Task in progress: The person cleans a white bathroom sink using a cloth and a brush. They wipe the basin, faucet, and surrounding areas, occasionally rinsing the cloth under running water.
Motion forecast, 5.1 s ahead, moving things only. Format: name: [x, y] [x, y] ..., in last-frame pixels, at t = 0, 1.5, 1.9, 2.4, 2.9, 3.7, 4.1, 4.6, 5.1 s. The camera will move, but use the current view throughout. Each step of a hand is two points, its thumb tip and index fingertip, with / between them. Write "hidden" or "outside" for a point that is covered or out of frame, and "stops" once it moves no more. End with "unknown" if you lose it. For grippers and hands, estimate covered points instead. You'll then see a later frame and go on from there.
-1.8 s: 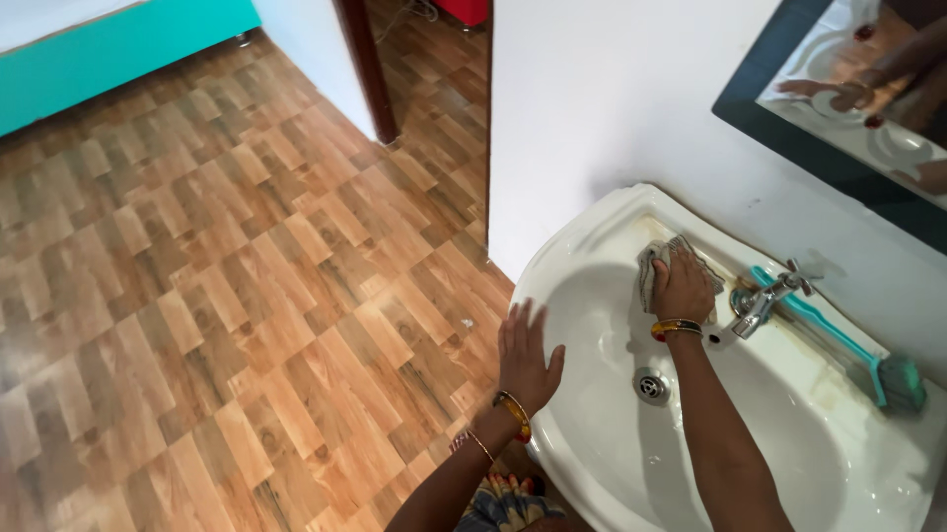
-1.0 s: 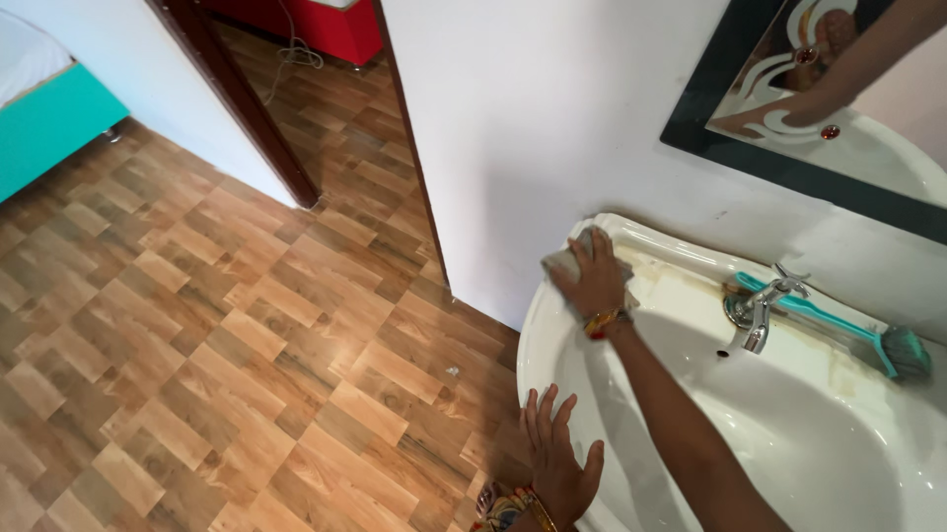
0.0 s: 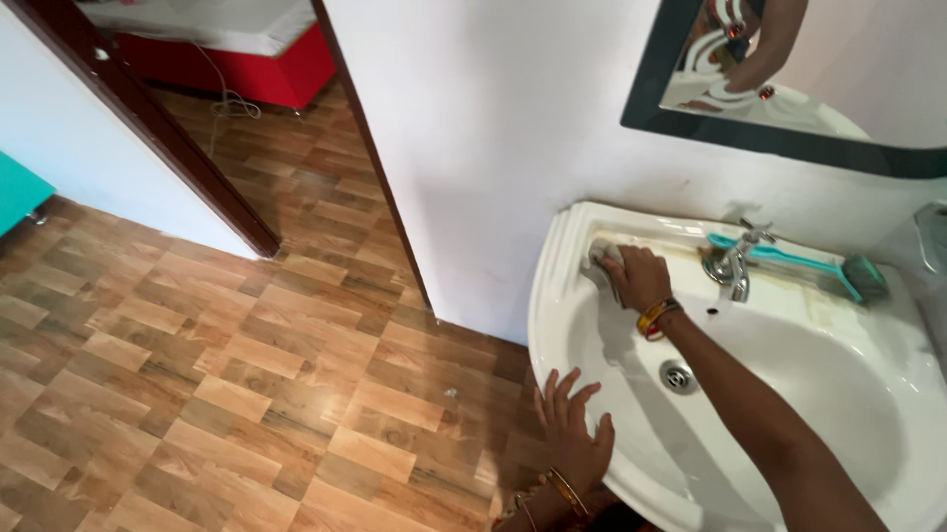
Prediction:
grey cleaning cloth: [611, 266] [554, 314] [611, 429] outside [762, 526] outside [918, 529] outside [917, 317]
left hand: [606, 419]/[594, 387] [592, 432]/[563, 395] outside/[557, 492] outside outside [594, 466]/[567, 430] [639, 413]/[595, 371] [657, 395]/[622, 352] [654, 381]/[625, 351]
right hand: [603, 258]/[615, 255] [524, 336]/[525, 314] [593, 483]/[593, 480] outside outside/[733, 504] outside [891, 507]/outside outside [917, 294]/outside

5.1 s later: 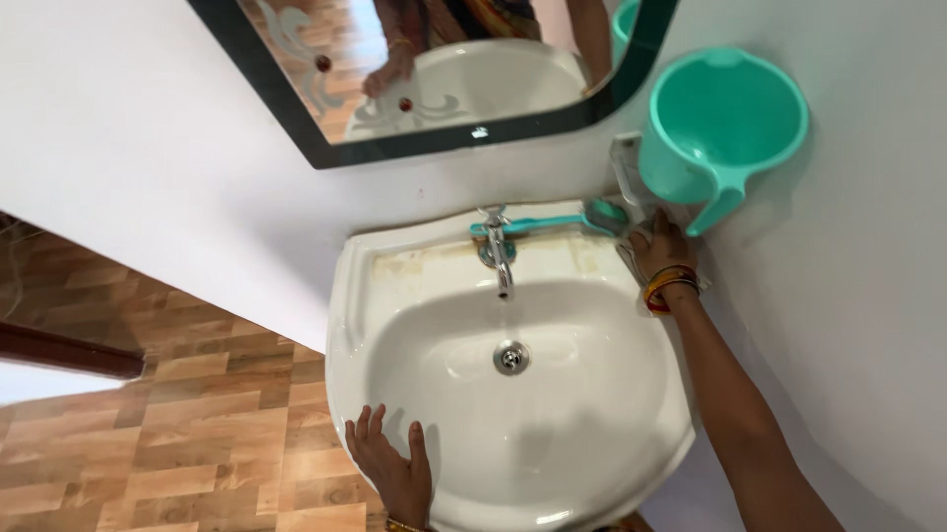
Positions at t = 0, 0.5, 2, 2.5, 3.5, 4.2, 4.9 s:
grey cleaning cloth: [642, 251] [631, 236] [635, 237] [632, 231] [452, 328] [375, 284] [415, 268]
teal scrub brush: [559, 222] [559, 222] [542, 212] stops
left hand: [415, 423]/[382, 407] [573, 303]/[573, 276] [551, 238]/[558, 217] [455, 316]/[396, 310] [393, 344]/[336, 321] [391, 353]/[337, 328] [389, 354]/[336, 329]
right hand: [633, 234]/[658, 209] [620, 216]/[640, 205] [619, 217]/[639, 201] [620, 218]/[639, 190] [435, 334]/[434, 303] [353, 306]/[355, 272] [393, 289]/[400, 259]

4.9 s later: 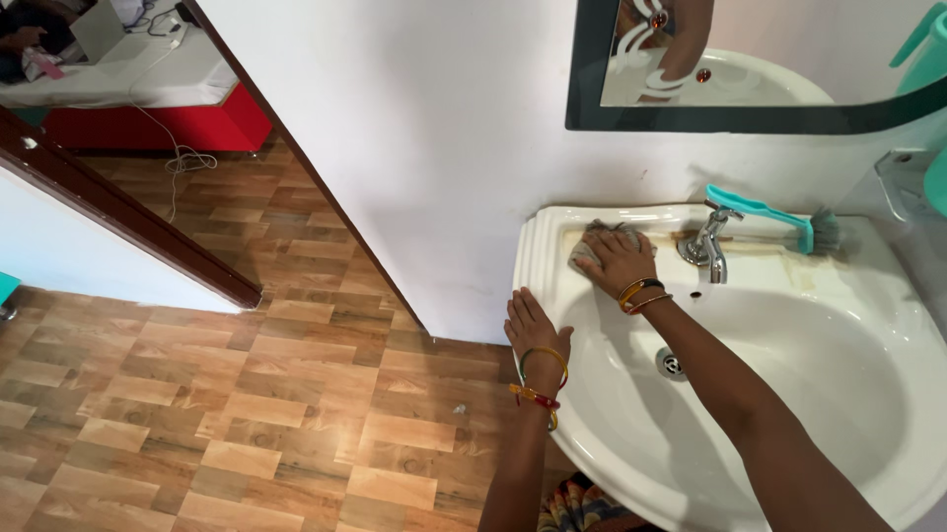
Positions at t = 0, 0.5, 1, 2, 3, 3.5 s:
grey cleaning cloth: [607, 247] [663, 259] [574, 256] [619, 228] [662, 272] [649, 257]
left hand: [569, 329]/[520, 290] [570, 326]/[524, 288] [568, 329]/[523, 290] [569, 326]/[523, 288] [567, 327]/[521, 289] [560, 344]/[527, 311]
right hand: [579, 263]/[587, 236] [643, 259]/[656, 244] [563, 250]/[570, 238] [595, 242]/[602, 209] [641, 279]/[648, 256] [634, 246]/[643, 246]

